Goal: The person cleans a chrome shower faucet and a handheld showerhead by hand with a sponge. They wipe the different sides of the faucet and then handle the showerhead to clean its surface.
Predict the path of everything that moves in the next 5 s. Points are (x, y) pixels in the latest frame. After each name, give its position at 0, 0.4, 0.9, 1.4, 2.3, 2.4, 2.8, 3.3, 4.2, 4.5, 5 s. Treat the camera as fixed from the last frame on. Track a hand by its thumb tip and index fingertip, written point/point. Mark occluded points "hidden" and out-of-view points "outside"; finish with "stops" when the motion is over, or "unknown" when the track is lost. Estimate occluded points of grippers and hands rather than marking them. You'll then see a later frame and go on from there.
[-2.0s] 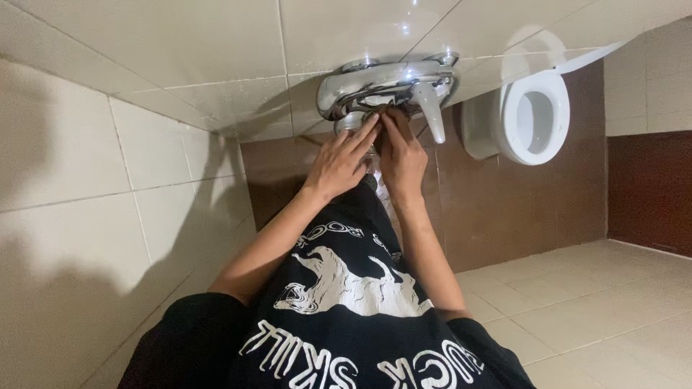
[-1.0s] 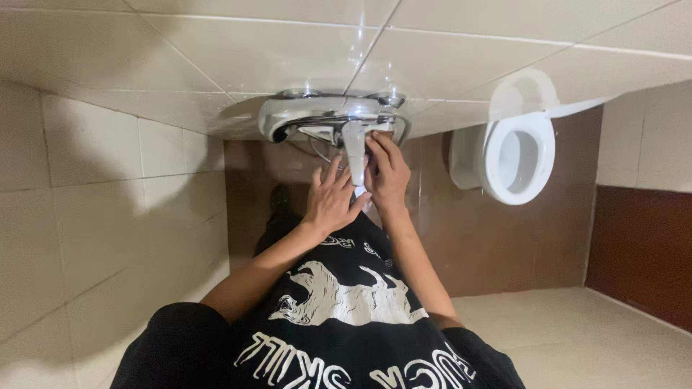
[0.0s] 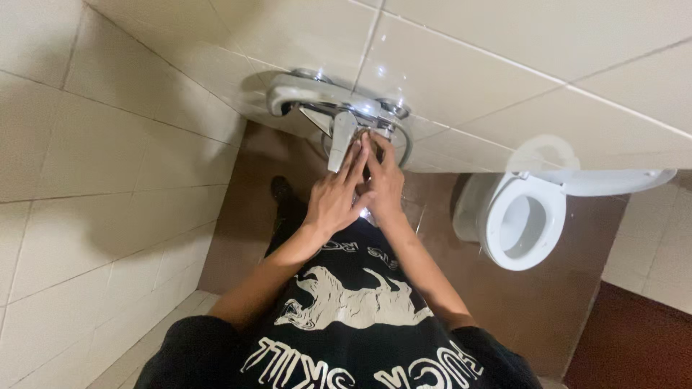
brown sponge: hidden hidden (382, 131) (382, 130) (382, 138) (382, 139) (382, 142) (396, 158) (374, 117) (383, 124) (386, 125)
left hand: (371, 195)/(360, 148) (379, 184)/(363, 139) (380, 180)/(363, 133) (389, 181)/(373, 129) (373, 184)/(359, 139) (373, 185)/(359, 140) (358, 185)/(342, 145) (377, 171)/(353, 129) (370, 157)/(341, 100) (361, 157)/(348, 98) (357, 136)/(328, 72)
right hand: (359, 171)/(364, 136) (368, 156)/(373, 127) (359, 163)/(371, 131) (369, 157)/(377, 127) (361, 165)/(371, 129) (363, 164)/(371, 129) (381, 148)/(388, 132) (397, 164)/(406, 152) (374, 127)/(382, 103) (367, 150)/(387, 109) (376, 140)/(394, 109)

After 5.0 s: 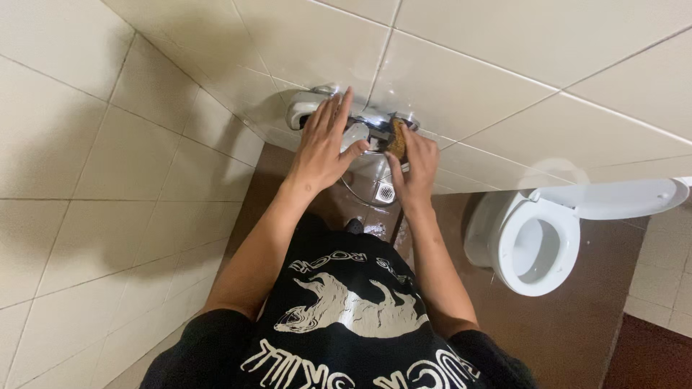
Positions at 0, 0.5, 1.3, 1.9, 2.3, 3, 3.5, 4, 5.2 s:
brown sponge: (397, 140) (376, 144) (374, 141) (376, 148) (373, 149) (377, 160) (360, 156) (374, 148) (391, 147)
left hand: (370, 146)/(346, 87) (360, 149)/(347, 81) (362, 149)/(352, 87) (362, 152)/(354, 89) (360, 148)/(347, 87) (356, 140)/(339, 87) (349, 131)/(339, 84) (387, 162)/(364, 105) (331, 151)/(324, 117)
right hand: (387, 154)/(405, 126) (367, 162)/(379, 131) (361, 159)/(377, 132) (354, 167)/(370, 139) (360, 168)/(372, 138) (372, 162)/(379, 161) (360, 157)/(352, 159) (381, 164)/(363, 152) (391, 159)/(382, 158)

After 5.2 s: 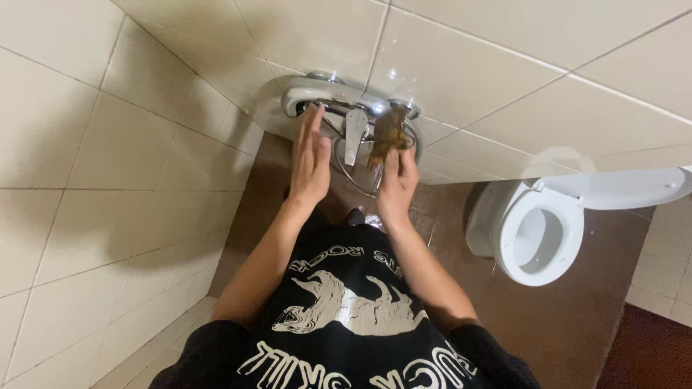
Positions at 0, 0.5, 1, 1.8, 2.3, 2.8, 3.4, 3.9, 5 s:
brown sponge: (389, 135) (351, 126) (360, 99) (348, 141) (338, 158) (329, 158) (323, 159) (320, 156) (260, 129)
chrome faucet lever: (354, 135) (354, 135) (354, 135) (354, 135) (354, 135) (324, 136) (348, 148) (357, 164) (357, 164)
left hand: (328, 140)/(320, 105) (360, 159)/(347, 123) (372, 128)/(364, 97) (347, 164)/(335, 120) (330, 181)/(330, 146) (331, 184)/(316, 138) (329, 174)/(324, 146) (318, 170)/(329, 148) (263, 141)/(259, 107)
right hand: (389, 147)/(380, 146) (362, 151)/(355, 132) (374, 120)/(368, 102) (361, 172)/(352, 142) (339, 187)/(349, 170) (346, 185)/(351, 176) (376, 189)/(377, 176) (383, 203)/(380, 195) (388, 200)/(380, 194)

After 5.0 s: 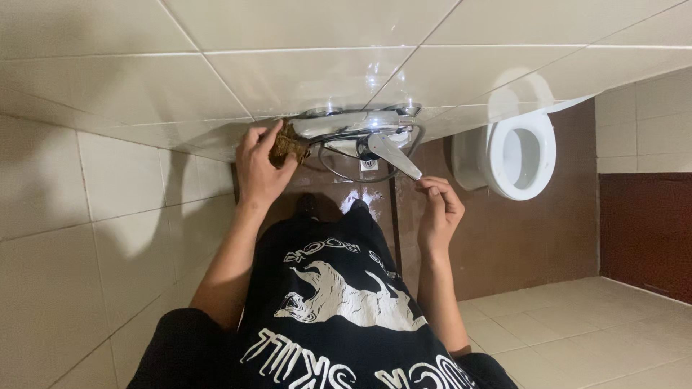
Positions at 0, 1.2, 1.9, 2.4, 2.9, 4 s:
brown sponge: (288, 145) (311, 139) (285, 152) (286, 132) (296, 129) (345, 126)
left hand: (293, 155)/(281, 123) (319, 159)/(316, 136) (296, 175)/(280, 153) (294, 162)/(283, 138) (300, 157)/(299, 133) (328, 149)/(330, 127)
right hand: (432, 189)/(422, 184) (397, 215)/(392, 205) (299, 200)/(289, 168) (302, 183)/(286, 150) (311, 178)/(296, 145) (355, 169)/(349, 134)

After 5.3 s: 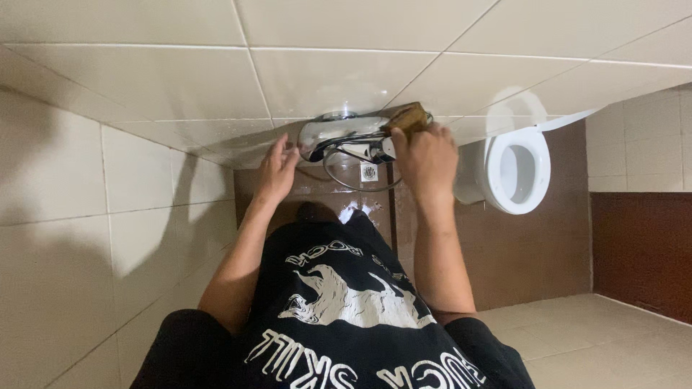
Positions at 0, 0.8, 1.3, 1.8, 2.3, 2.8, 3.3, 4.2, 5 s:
brown sponge: (409, 121) (349, 130) (408, 127) (395, 128) (333, 136) (317, 135) (351, 126) (340, 132) (354, 132)
chrome handheld showerhead: (346, 130) (346, 130) (346, 130) (331, 138) (304, 145) (291, 150) (347, 142) (355, 137) (379, 136)
left hand: (293, 147)/(285, 134) (291, 155)/(296, 146) (292, 153)/(290, 144) (309, 172)/(283, 139) (293, 172)/(290, 133) (309, 174)/(287, 144) (334, 164)/(311, 134) (320, 159)/(310, 129) (330, 160)/(315, 118)
right hand: (393, 127)/(414, 152) (332, 159)/(346, 123) (422, 127)/(418, 118) (419, 132)/(404, 113) (344, 156)/(333, 124) (339, 149)/(320, 121) (371, 147)/(359, 115) (347, 159)/(336, 130) (360, 154)/(352, 127)

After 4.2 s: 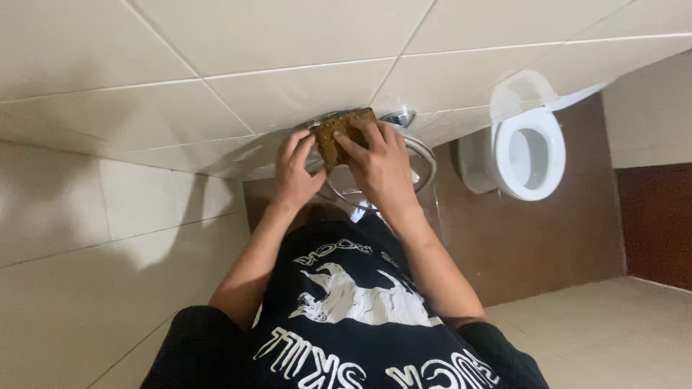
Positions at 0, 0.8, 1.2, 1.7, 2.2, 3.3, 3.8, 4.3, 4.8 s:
brown sponge: (344, 135) (357, 133) (383, 128) (421, 139) (430, 144) (424, 157) (421, 181) (437, 184) (415, 213)
chrome handheld showerhead: (351, 138) (363, 136) (368, 131) (365, 124) (377, 122) (394, 132) (414, 140) (415, 164) (382, 216)
left hand: (328, 164)/(315, 135) (338, 163)/(319, 124) (347, 160)/(335, 135) (345, 162)/(333, 137) (343, 161)/(333, 137) (337, 153)/(329, 128) (319, 150)/(322, 131) (325, 154)/(313, 144) (299, 143)/(311, 156)
right hand: (354, 160)/(339, 133) (366, 154)/(355, 129) (380, 141)/(390, 124) (415, 155)/(433, 138) (426, 156)/(439, 140) (434, 157)/(419, 160) (435, 165)/(414, 168) (442, 187)/(416, 175) (411, 231)/(400, 200)

